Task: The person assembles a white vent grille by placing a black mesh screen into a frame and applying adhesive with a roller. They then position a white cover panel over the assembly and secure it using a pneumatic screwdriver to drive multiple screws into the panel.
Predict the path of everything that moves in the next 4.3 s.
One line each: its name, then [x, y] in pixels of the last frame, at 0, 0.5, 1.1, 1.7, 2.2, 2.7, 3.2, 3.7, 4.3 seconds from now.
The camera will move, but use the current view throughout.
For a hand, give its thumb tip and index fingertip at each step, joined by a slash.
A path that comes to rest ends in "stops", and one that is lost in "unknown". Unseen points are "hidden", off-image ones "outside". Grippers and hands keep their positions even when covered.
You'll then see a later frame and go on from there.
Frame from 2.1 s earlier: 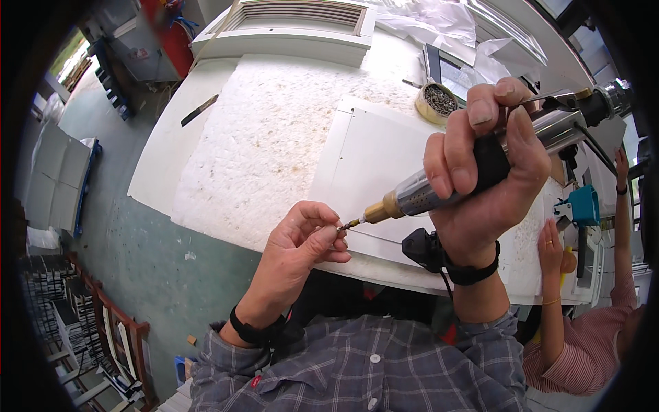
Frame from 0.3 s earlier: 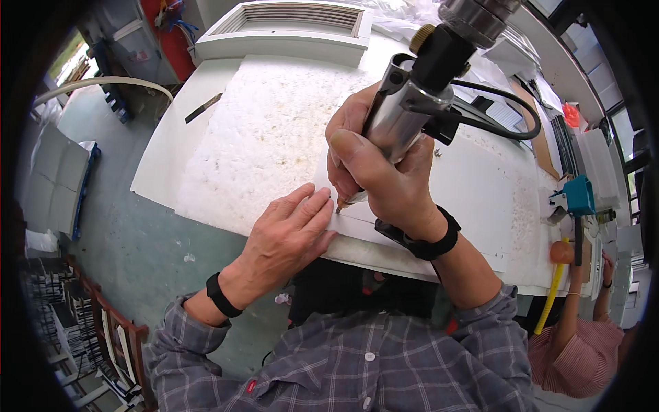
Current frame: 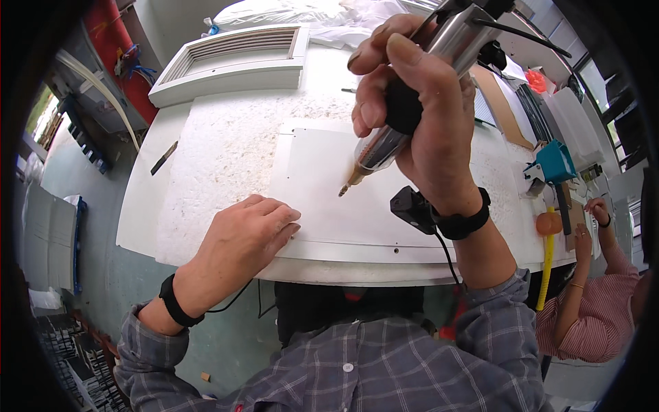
silver pneumatic screwdriver: [414, 95] [480, 99] [486, 102] [409, 53] [408, 59] [388, 48] [330, 37] [321, 44] [318, 42]
small metal screw: hidden [364, 187] [343, 198] [315, 185] [315, 185] [312, 174] [305, 154] [308, 154] [300, 135]
left hand: [291, 229]/[295, 215] [361, 172]/[370, 164] [348, 185]/[350, 175] [306, 148]/[303, 147] [308, 151]/[307, 148] [304, 144]/[303, 137] [287, 140]/[296, 125] [288, 147]/[296, 125] [291, 180]/[292, 140]
right hand: [395, 49]/[368, 42] [487, 72]/[463, 50] [493, 68]/[470, 44] [421, 19]/outside [421, 28]/[392, 5] [397, 17]/outside [315, 25]/[302, 13] [292, 35]/[282, 26] [281, 44]/[278, 43]

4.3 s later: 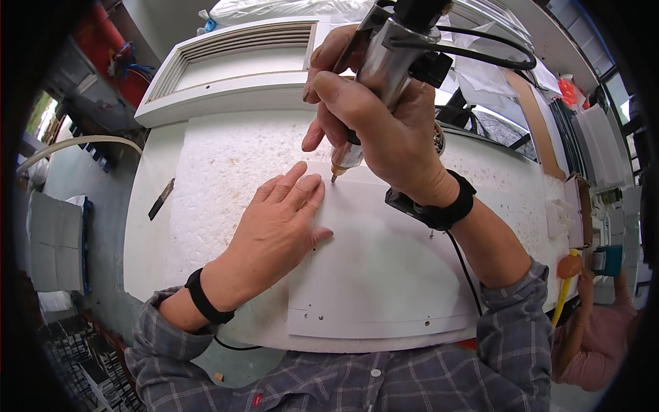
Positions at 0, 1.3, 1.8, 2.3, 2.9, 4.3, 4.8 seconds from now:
silver pneumatic screwdriver: [378, 84] [360, 91] [581, 197] [587, 206] [562, 181] [534, 150] [506, 146]
small metal screw: hidden hidden [430, 222] [418, 209] [421, 209] [416, 192] [443, 197]
left hand: [319, 234]/[321, 185] [318, 245]/[319, 192] [413, 235]/[422, 218] [419, 216]/[414, 210] [426, 206]/[425, 200] [419, 209]/[429, 186] [402, 218]/[419, 194]
right hand: [314, 83]/[305, 76] [299, 104]/[296, 91] [594, 170]/[583, 119] [599, 176]/[589, 132] [579, 150]/[566, 114] [509, 129]/[499, 110] [473, 144]/[468, 139]

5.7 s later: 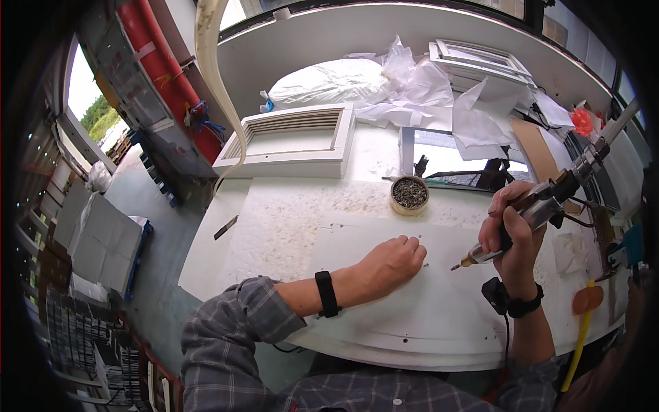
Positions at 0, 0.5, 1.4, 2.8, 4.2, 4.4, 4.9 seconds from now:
silver pneumatic screwdriver: [520, 221] [530, 248] [491, 323] [469, 313] [486, 319] [485, 325] [518, 304]
small metal screw: [418, 252] [421, 244] [372, 337] [409, 332] hidden hidden hidden
left hand: [404, 264]/[408, 259] [405, 263]/[408, 256] [366, 335]/[363, 325] [395, 331]/[407, 325] [422, 341]/[431, 325] [426, 354]/[430, 340] [438, 335]/[437, 322]
right hand: [509, 208]/[505, 192] [518, 230]/[514, 214] [513, 304]/[500, 274] [426, 310]/[434, 283] [459, 316]/[444, 286] [486, 315]/[463, 286] [523, 276]/[511, 253]

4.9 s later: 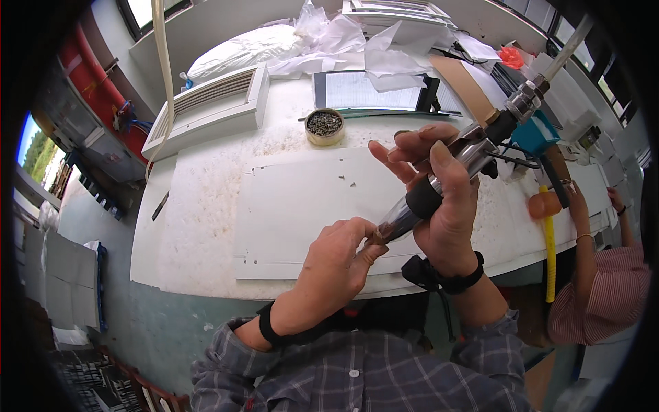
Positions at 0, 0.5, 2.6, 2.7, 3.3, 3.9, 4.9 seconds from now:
silver pneumatic screwdriver: [448, 180] [497, 172] [532, 171] [532, 172] [507, 178] [518, 146] [515, 147]
small metal screw: [342, 176] [336, 176] [446, 237] stops
small metal screw: [352, 185] [352, 185] [352, 185] [352, 185] [352, 185] [352, 185] [376, 193]
left hand: [379, 250]/[374, 235] [331, 180]/[333, 175] [430, 245]/[441, 230] [430, 245]/[440, 230] [420, 248]/[436, 226] [341, 192]/[339, 175] [368, 199]/[365, 192]
right hand: [440, 145]/[421, 130] [506, 140]/[482, 125] [512, 162]/[504, 145] [510, 163]/[503, 145] [471, 183]/[481, 177] [502, 129]/[491, 120] [514, 123]/[503, 120]

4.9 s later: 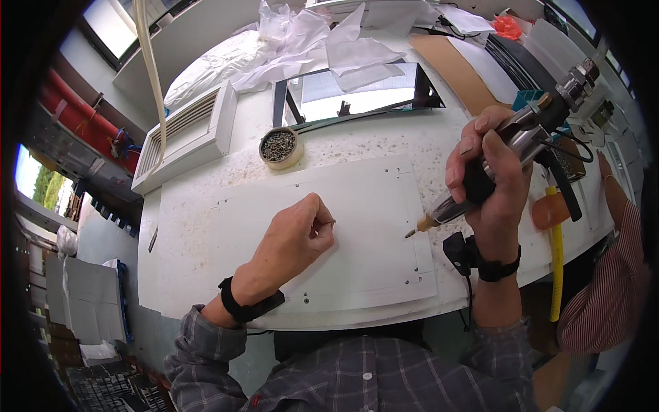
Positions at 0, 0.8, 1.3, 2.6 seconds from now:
silver pneumatic screwdriver: [494, 167] [502, 170] [506, 172] [459, 151]
small metal screw: [333, 222] [388, 236] [390, 234] [422, 209]
left hand: [327, 228]/[321, 221] [384, 238]/[381, 226] [385, 234]/[383, 224] [390, 224]/[397, 208]

